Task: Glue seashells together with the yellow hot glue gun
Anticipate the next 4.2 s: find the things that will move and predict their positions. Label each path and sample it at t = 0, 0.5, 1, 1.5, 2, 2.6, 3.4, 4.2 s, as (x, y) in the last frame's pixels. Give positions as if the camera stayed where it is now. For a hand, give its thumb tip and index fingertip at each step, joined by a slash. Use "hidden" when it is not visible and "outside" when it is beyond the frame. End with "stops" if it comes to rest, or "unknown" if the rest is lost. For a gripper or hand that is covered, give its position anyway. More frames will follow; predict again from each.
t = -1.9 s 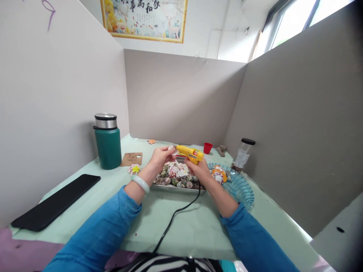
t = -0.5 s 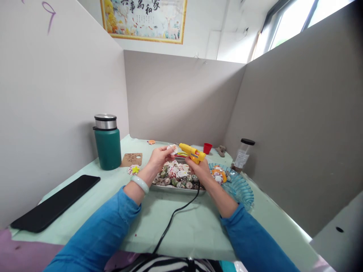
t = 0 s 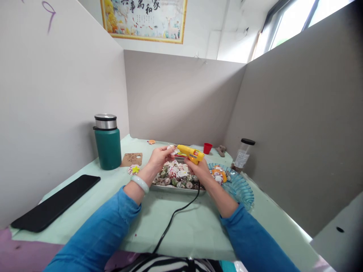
yellow hot glue gun: (192, 153) (191, 154) (190, 155) (190, 154) (189, 154) (189, 155) (181, 174) (181, 174)
pinkish-white seashell piece: (172, 149) (171, 149) (171, 147) (170, 148) (168, 146) (166, 145) (176, 152) (179, 156)
left hand: (177, 148)/(175, 149) (176, 147)/(174, 151) (175, 147)/(172, 151) (175, 148)/(172, 151) (173, 145)/(171, 148) (172, 144)/(169, 147) (181, 149)/(177, 150) (185, 155)/(183, 155)

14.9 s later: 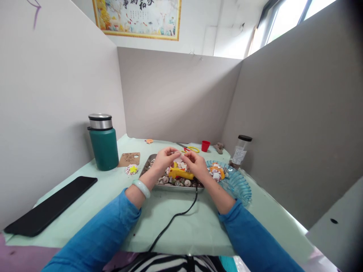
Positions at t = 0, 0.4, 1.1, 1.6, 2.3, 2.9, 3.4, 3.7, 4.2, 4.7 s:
left hand: (182, 153)/(179, 154) (182, 155)/(180, 153) (180, 154)/(178, 156) (181, 154)/(179, 155) (183, 156)/(181, 156) (182, 159)/(182, 160) (179, 154)/(177, 155) (182, 154)/(180, 154) (182, 153)/(180, 154) (180, 153)/(174, 156)
right hand: (182, 157)/(184, 160) (185, 156)/(186, 161) (183, 159)/(184, 162) (185, 157)/(187, 161) (184, 156)/(185, 160) (185, 156)/(183, 157) (188, 153)/(188, 154) (189, 153)/(187, 154) (183, 158)/(184, 162) (185, 153)/(183, 160)

